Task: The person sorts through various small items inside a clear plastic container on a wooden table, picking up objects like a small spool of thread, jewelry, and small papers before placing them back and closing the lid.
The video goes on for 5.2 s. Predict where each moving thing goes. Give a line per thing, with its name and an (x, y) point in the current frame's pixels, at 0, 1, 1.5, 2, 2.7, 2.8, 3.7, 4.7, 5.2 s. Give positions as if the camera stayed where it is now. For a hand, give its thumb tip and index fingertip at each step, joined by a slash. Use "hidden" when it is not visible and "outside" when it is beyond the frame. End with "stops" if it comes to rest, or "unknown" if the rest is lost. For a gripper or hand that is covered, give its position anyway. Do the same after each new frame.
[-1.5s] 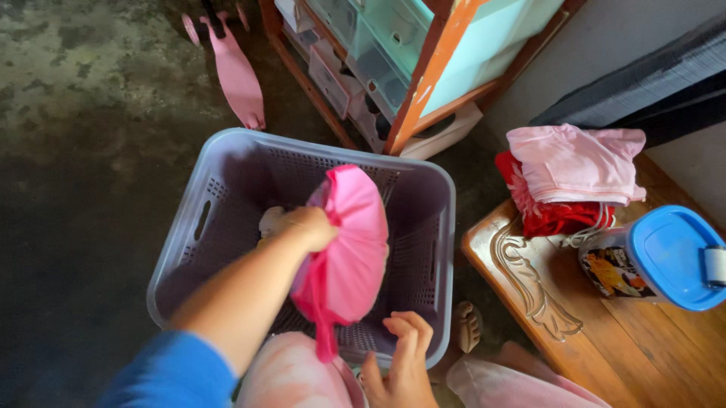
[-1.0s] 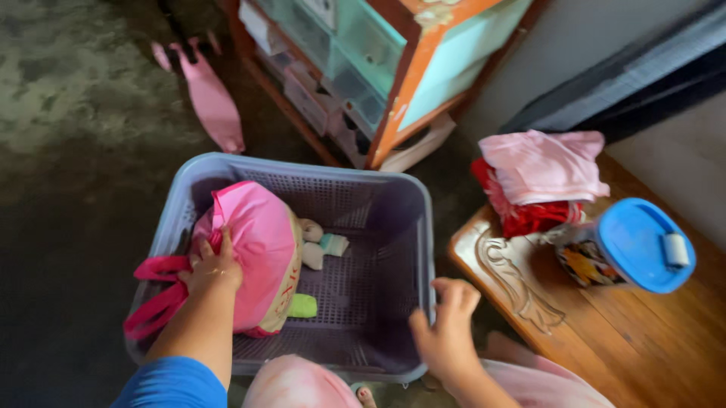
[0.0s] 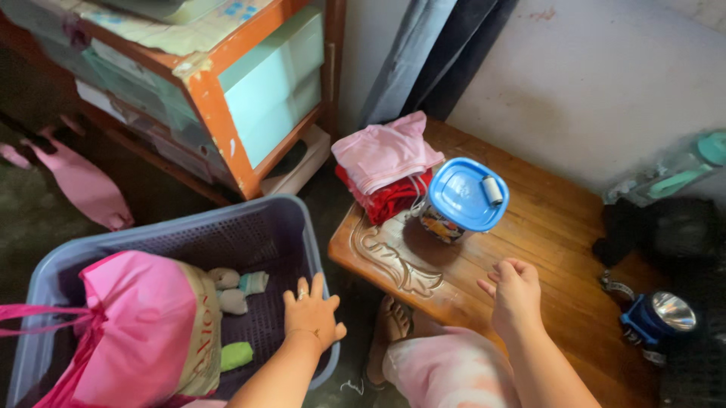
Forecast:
clear plastic container: (450, 215) (497, 273) (501, 282) (492, 278) (483, 248) (483, 248) (486, 263) (491, 269) (501, 281)
blue plastic lid: (468, 194) (504, 248) (502, 257) (491, 249) (392, 259) (402, 260) (408, 245) stops
spool of white thread: (492, 190) (528, 248) hidden hidden (413, 249) (421, 248) (428, 245) stops
left hand: (339, 328)/(332, 305) (517, 267)/(520, 230) (538, 299)/(530, 233) (533, 291)/(520, 226) (430, 289)/(422, 230) (433, 297)/(432, 238) (455, 285)/(445, 255) (464, 287)/(451, 258) (468, 307)/(448, 268)
right hand: (500, 264)/(503, 260) (514, 270)/(502, 265) (540, 266)/(511, 266) (543, 253)/(498, 252) (517, 262)/(535, 237) (507, 261)/(524, 231) (489, 288)/(476, 258) (489, 309)/(472, 281) (477, 312)/(474, 278)

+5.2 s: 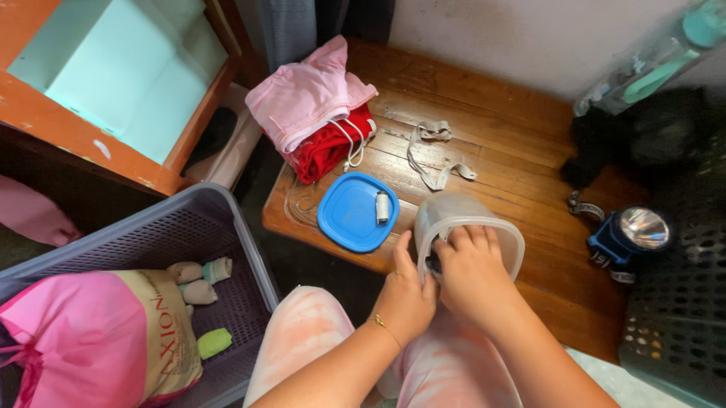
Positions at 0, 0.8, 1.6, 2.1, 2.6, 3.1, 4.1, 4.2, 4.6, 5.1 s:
clear plastic container: (467, 236) (466, 250) (465, 255) (464, 252) (462, 261) (461, 265) (420, 220) (420, 215) (422, 207) (417, 196)
left hand: (430, 273)/(404, 230) (423, 245)/(408, 239) (423, 251)/(407, 242) (423, 251)/(408, 242) (418, 251)/(405, 246) (417, 256)/(405, 251) (447, 224)/(448, 195) (443, 225)/(443, 201) (442, 223)/(433, 211) (443, 223)/(441, 199)
right hand: (443, 275)/(437, 236) (456, 267)/(454, 244) (464, 288)/(455, 261) (460, 287)/(447, 261) (454, 290)/(444, 271) (463, 298)/(455, 274) (464, 223)/(458, 190) (464, 221)/(458, 187) (462, 207)/(457, 177) (459, 203)/(453, 169)

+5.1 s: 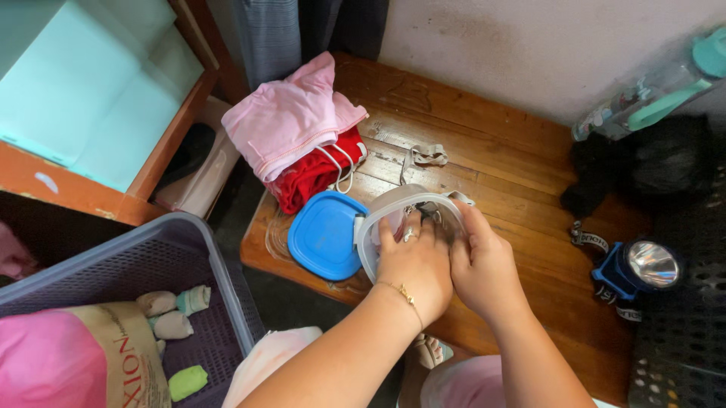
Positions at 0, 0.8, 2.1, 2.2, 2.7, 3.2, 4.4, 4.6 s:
clear plastic container: (413, 229) (405, 223) (406, 227) (405, 228) (408, 224) (418, 225) (518, 226) (518, 226)
left hand: (441, 259)/(439, 231) (436, 265)/(433, 244) (426, 218)/(426, 210) (426, 216)/(427, 206) (428, 217)/(429, 218) (434, 220)/(431, 225) (526, 219)/(531, 221) (515, 214)/(519, 218)
right hand: (459, 239)/(453, 202) (453, 234)/(445, 199) (453, 245)/(448, 205) (452, 245)/(448, 206) (454, 245)/(452, 206) (461, 249)/(462, 212) (553, 239)/(559, 211) (547, 236)/(551, 218)

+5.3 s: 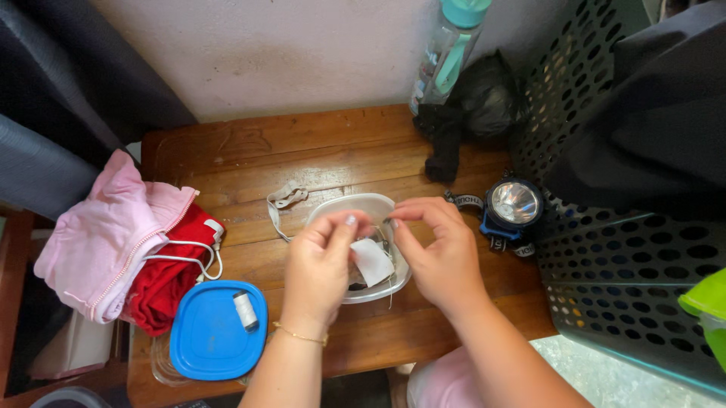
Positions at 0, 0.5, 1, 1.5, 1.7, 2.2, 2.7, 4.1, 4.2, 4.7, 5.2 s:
clear plastic container: (358, 247) (359, 252) (355, 266) (358, 267) (355, 269) (362, 276) (359, 269) (358, 278) (357, 279) (349, 277) (352, 286)
left hand: (351, 220)/(363, 220) (349, 235)/(350, 218) (375, 293)/(375, 280) (371, 303)/(368, 294) (378, 291)/(378, 277) (383, 310)/(378, 280) (380, 317)/(369, 294) (379, 323)/(368, 299) (378, 322)/(366, 298) (377, 296)/(376, 277) (369, 294)/(349, 267)
right hand: (395, 228)/(395, 217) (397, 257)/(403, 235) (397, 262)/(401, 249) (400, 265)/(402, 254) (400, 270)/(400, 259) (403, 269)/(408, 261) (402, 272)/(405, 260) (400, 269)/(407, 258) (398, 269)/(406, 259) (392, 274)/(393, 259) (394, 273)/(388, 252)

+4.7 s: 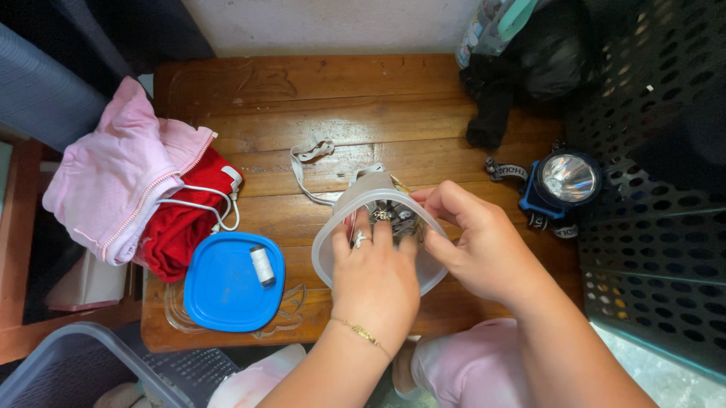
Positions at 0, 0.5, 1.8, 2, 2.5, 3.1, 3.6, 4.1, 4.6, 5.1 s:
clear plastic container: (380, 233) (382, 244) (379, 236) (380, 238) (385, 237) (400, 207) (387, 225) (384, 224) (393, 220) (394, 219)
left hand: (404, 257)/(403, 236) (393, 253)/(374, 222) (409, 250)/(384, 213) (404, 259)/(373, 235) (401, 236)/(402, 208) (415, 246)/(403, 224) (413, 230)/(400, 195) (412, 241)/(398, 192) (415, 258)/(406, 225) (418, 260)/(408, 229)
right hand: (425, 235)/(428, 219) (427, 234)/(422, 211) (404, 205)/(396, 176) (405, 202)/(397, 177) (406, 197)/(399, 185) (455, 158)/(432, 162) (439, 170)/(417, 182) (433, 173)/(416, 182) (444, 173)/(424, 180) (448, 171)/(426, 181)

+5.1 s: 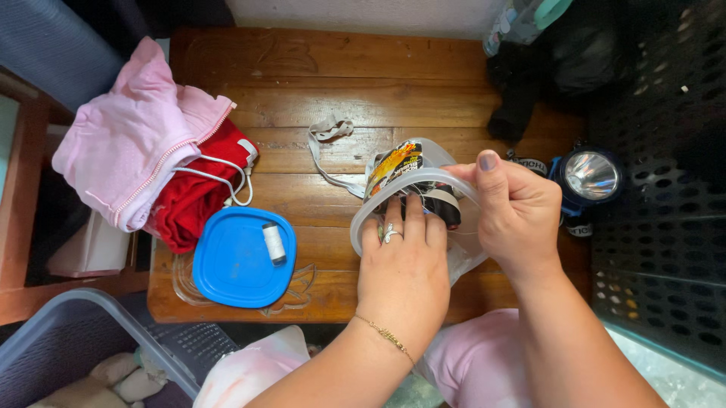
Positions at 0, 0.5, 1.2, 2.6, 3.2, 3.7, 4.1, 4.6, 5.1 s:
clear plastic container: (417, 206) (396, 229) (387, 230) (415, 224) (405, 218) (396, 229) (392, 231) (403, 217) (401, 214)
left hand: (437, 250)/(429, 218) (407, 220)/(408, 214) (405, 215)/(405, 210) (398, 215)/(402, 211) (377, 205)/(373, 190) (417, 234)/(417, 213) (402, 241)/(385, 226) (416, 256)/(411, 243) (427, 248)/(422, 231)
right hand: (482, 159)/(453, 169) (435, 178)/(416, 189) (424, 177)/(407, 188) (460, 172)/(429, 165) (443, 196)/(428, 164) (440, 203)/(415, 173) (434, 203)/(412, 175) (449, 197)/(427, 172) (447, 199)/(426, 171)

